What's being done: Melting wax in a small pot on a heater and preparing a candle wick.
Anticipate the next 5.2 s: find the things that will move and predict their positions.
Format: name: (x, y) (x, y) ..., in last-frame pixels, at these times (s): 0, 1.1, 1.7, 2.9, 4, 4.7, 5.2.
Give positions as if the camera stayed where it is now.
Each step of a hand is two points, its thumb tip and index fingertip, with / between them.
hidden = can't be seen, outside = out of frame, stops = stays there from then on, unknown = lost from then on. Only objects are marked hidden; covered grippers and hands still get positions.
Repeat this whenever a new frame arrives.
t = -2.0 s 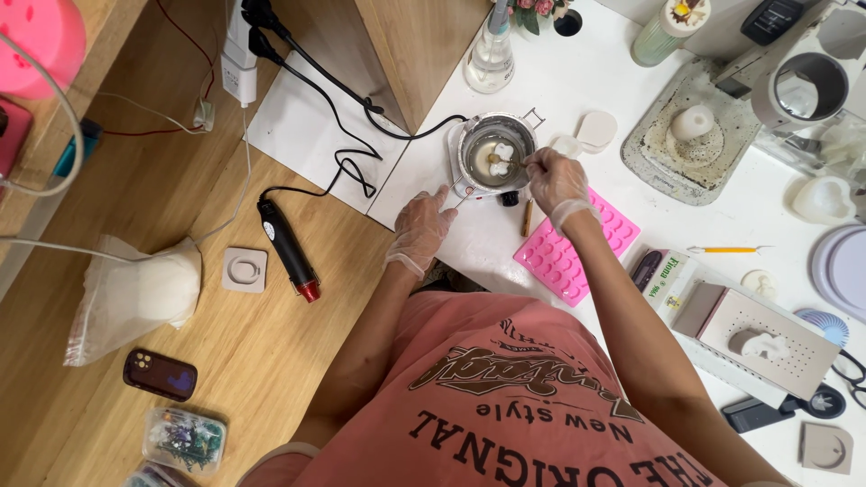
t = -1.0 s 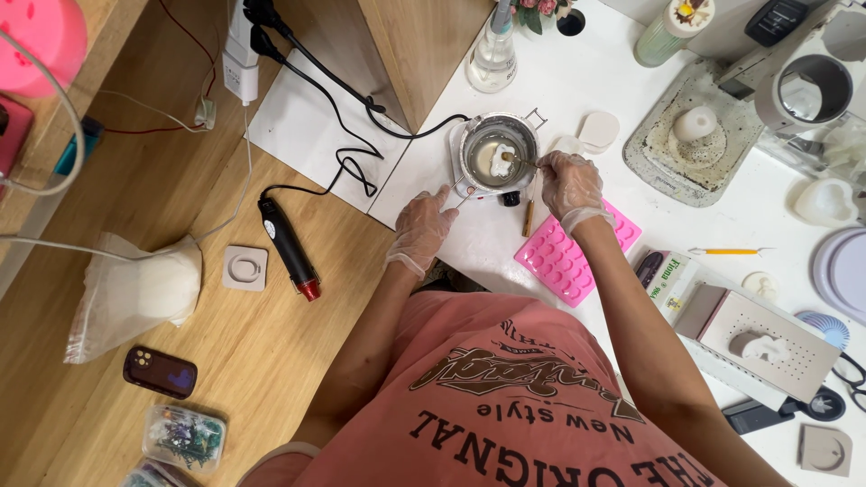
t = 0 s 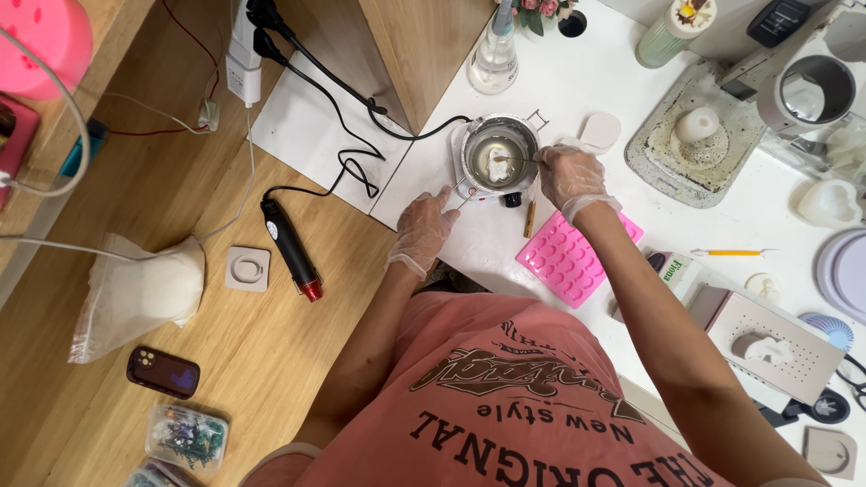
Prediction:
right hand: (542, 165)/(537, 158) (547, 167)/(539, 163) (546, 176)/(542, 173) (541, 171)/(535, 166) (546, 173)/(545, 172) (540, 179)/(536, 176) (531, 171)/(529, 169)

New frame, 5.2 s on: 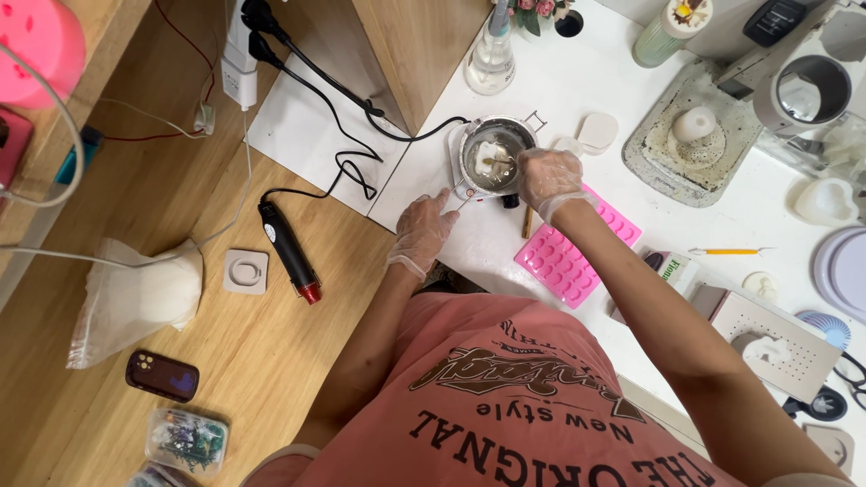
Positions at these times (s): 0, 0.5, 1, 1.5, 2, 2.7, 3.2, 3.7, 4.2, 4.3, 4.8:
small gold spoon: (506, 161) (503, 158) (507, 154) (512, 153) (510, 162) (513, 154) (525, 142) (522, 163) (513, 168) stops
right hand: (530, 172)/(528, 170) (523, 163)/(521, 161) (523, 162)/(522, 160) (525, 166)/(528, 164) (525, 169)/(529, 169) (532, 163)/(530, 162) (552, 145)/(545, 144) (546, 155)/(543, 155) (530, 167)/(526, 163) stops

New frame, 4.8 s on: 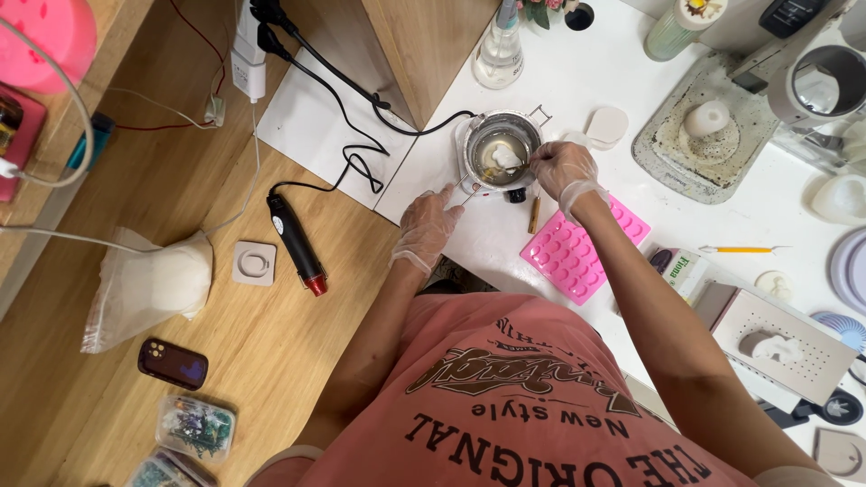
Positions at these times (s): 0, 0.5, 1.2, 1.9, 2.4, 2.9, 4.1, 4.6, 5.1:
small gold spoon: (516, 168) (515, 173) (516, 167) (526, 146) (525, 151) (526, 152) (529, 162) (518, 177) (523, 184)
short white candle wick: hidden hidden hidden hidden hidden hidden hidden (499, 145) (517, 158)
left hand: (460, 210)/(448, 187) (460, 211)/(448, 187) (461, 213)/(446, 186) (496, 164)/(488, 164) (499, 145)/(495, 150) (496, 149)/(492, 158) (472, 154)/(470, 154) (489, 148)/(486, 146) (512, 159)/(505, 157)
right hand: (536, 161)/(536, 160) (540, 169)/(535, 170) (543, 170)/(539, 169) (556, 163)/(550, 159) (554, 168)/(548, 164) (554, 170)/(549, 166) (545, 183)/(544, 173) (534, 188)/(530, 181) (529, 194)/(540, 179)

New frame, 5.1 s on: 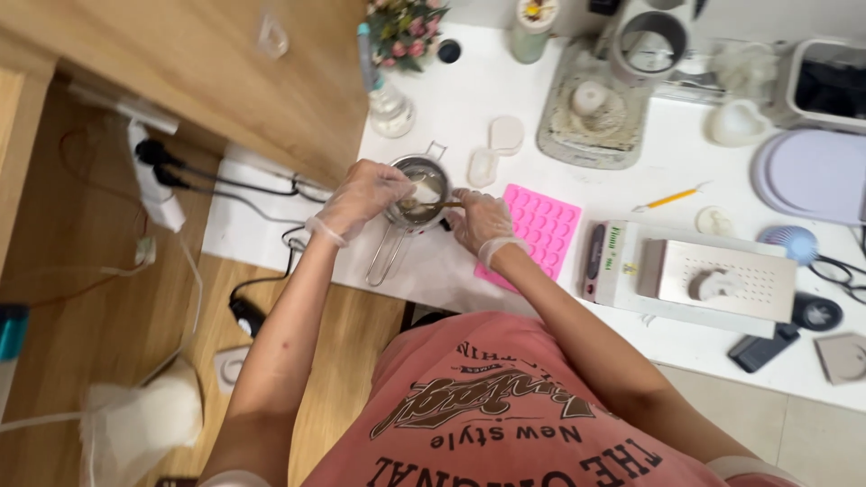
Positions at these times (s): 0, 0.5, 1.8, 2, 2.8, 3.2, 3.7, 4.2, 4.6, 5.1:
small gold spoon: (436, 206) hidden (463, 164) stops
short white candle wick: (418, 187) (571, 147) (677, 113) (692, 121) (706, 158) (706, 160) (714, 149) (708, 148) (851, 318) outside
left hand: (413, 189)/(409, 190) (559, 149)/(558, 152) (669, 116)/(673, 96) (672, 132)/(674, 109) (684, 152)/(687, 125) (681, 154)/(692, 124) (684, 151)/(687, 129) (682, 155)/(675, 142) (767, 298)/(812, 253) (778, 366)/(845, 320)
right hand: (453, 211)/(458, 194) (547, 239)/(553, 221) (702, 156)/(702, 124) (701, 163)/(696, 120) (696, 182)/(690, 143) (695, 188)/(692, 147) (706, 168)/(699, 135) (697, 176)/(699, 138) (705, 190)/(701, 156) (689, 203)/(685, 176)

